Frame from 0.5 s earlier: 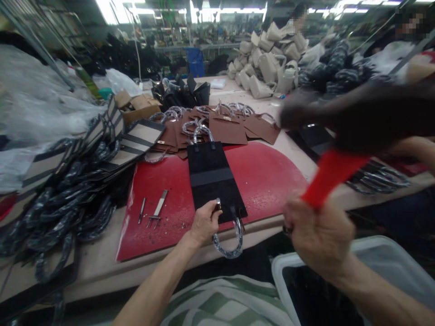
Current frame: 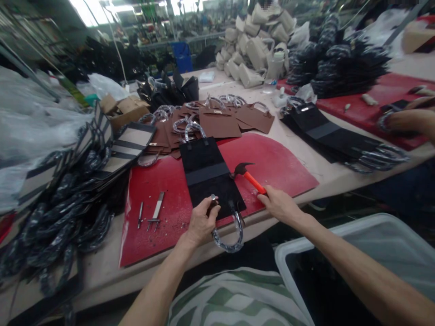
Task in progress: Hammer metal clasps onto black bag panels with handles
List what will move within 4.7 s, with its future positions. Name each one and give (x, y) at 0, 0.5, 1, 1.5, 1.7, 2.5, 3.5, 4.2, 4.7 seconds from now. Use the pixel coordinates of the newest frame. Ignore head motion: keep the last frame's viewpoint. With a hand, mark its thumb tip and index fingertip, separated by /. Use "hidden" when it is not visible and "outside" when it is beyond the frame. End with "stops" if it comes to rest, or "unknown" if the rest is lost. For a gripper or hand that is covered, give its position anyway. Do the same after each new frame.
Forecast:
flat dark metal punch: (213, 200) (214, 213) (210, 203) (208, 203) (211, 203) (205, 201) (207, 203) (210, 202) (214, 201)
right hand: (260, 193)/(261, 193) (228, 215)/(227, 199) (228, 215)/(227, 198) (228, 215)/(227, 199) (228, 215)/(227, 198) (227, 216)/(227, 198) (228, 215)/(227, 199) (228, 215)/(227, 198) (252, 195)/(253, 186)

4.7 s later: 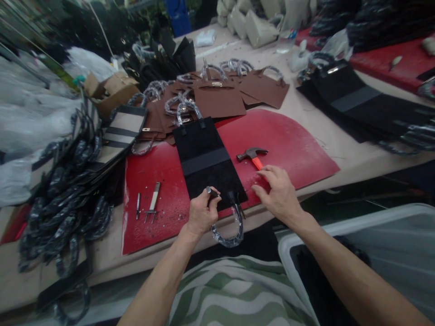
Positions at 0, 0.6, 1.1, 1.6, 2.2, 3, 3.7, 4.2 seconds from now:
claw hammer with red and black handle: (264, 174) (268, 179) (333, 142) (282, 162) (260, 170) (266, 175) stops
flat dark metal punch: (211, 193) (216, 191) (218, 189) (219, 190) (218, 190) (170, 175) (169, 183) (169, 183)
left hand: (217, 197)/(219, 195) (218, 197)/(220, 195) (218, 198)/(221, 195) (219, 198)/(221, 196) (221, 198)/(222, 192) (169, 181)/(167, 183) (158, 198)/(153, 202) (140, 202)/(133, 210)
right hand: (255, 186)/(256, 176) (259, 175)/(264, 185) (292, 190)/(300, 205) unknown

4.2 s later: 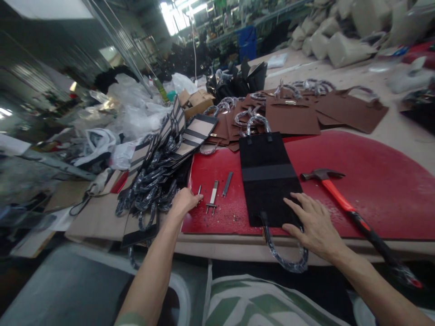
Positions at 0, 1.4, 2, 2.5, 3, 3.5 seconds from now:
claw hammer with red and black handle: (347, 208) (347, 208) (350, 212) (402, 203) (356, 243) (364, 249)
thin round metal punch: (199, 191) (271, 202) (279, 209) (282, 209) stops
left hand: (201, 195)/(195, 200) (275, 204)/(276, 205) (279, 212)/(285, 213) (280, 213)/(286, 216) stops
right hand: (286, 221)/(285, 200) (286, 228)/(286, 202) (353, 224)/(359, 220) (380, 218)/(380, 235) (392, 247)/(396, 267) (364, 254)/(376, 271)

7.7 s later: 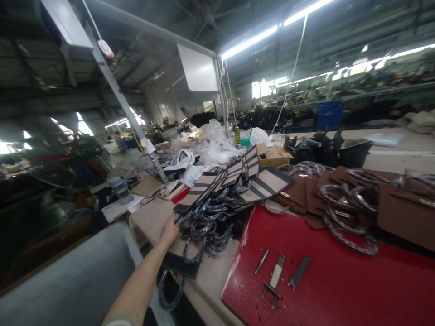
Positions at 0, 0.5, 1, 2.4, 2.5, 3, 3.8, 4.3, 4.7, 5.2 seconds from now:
black bag panel with wrapped handles: (204, 187) (198, 182) hidden (347, 307) (364, 297) (401, 325) (411, 325) (405, 319) stops
two-pronged metal punch: (276, 275) (276, 275) (276, 275) (276, 275) (276, 275) (276, 275) (276, 275) (275, 274) (287, 276) outside
left hand: (178, 224)/(179, 219) (177, 193)/(178, 197) unknown

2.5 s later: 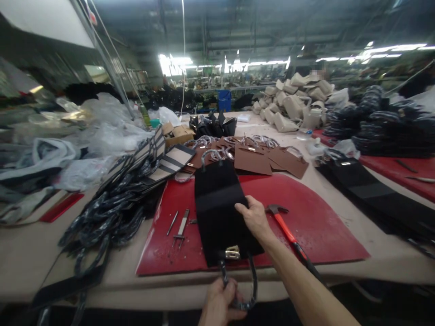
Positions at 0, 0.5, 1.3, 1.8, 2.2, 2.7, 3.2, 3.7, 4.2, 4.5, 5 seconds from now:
black bag panel with wrapped handles: (222, 204) (233, 207) (238, 205) stops
two-pronged metal punch: (182, 226) (182, 226) (182, 226) (183, 222) (185, 217) (212, 228) (215, 230) (218, 232) (218, 233) (216, 230) (216, 230)
left hand: (236, 276)/(237, 284) (254, 272)/(253, 283) (241, 272)/(237, 288) (185, 229)/(176, 231) (193, 227)/(186, 229) (221, 234)/(222, 230) (223, 236)/(224, 232) stops
right hand: (237, 204)/(236, 201) (247, 238)/(245, 226) (245, 254)/(241, 238) (246, 253)/(242, 238) (245, 255)/(242, 238) (244, 254)/(242, 238) (243, 255)/(242, 238) (244, 257)/(243, 239) (249, 262)/(244, 249) (241, 268)/(231, 258) (238, 266)/(229, 254)

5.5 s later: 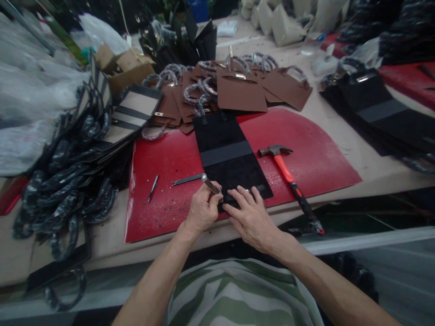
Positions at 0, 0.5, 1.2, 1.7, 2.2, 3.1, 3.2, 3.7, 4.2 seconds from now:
claw hammer with red and black handle: (290, 178) (290, 178) (295, 176) (348, 178) hidden (294, 181) stops
two-pronged metal punch: (211, 186) (218, 189) (223, 189) (222, 187) (223, 189) (219, 192) (219, 193) (212, 198) (219, 178)
left hand: (217, 194)/(221, 190) (222, 197)/(225, 194) (224, 198)/(228, 196) (224, 198)/(228, 197) (223, 199)/(227, 198) (223, 198)/(226, 194) (223, 199)/(227, 194) (220, 202)/(223, 198) (231, 184)/(232, 181)
right hand: (233, 216)/(224, 208) (255, 205)/(248, 195) (291, 168)/(292, 181) unknown

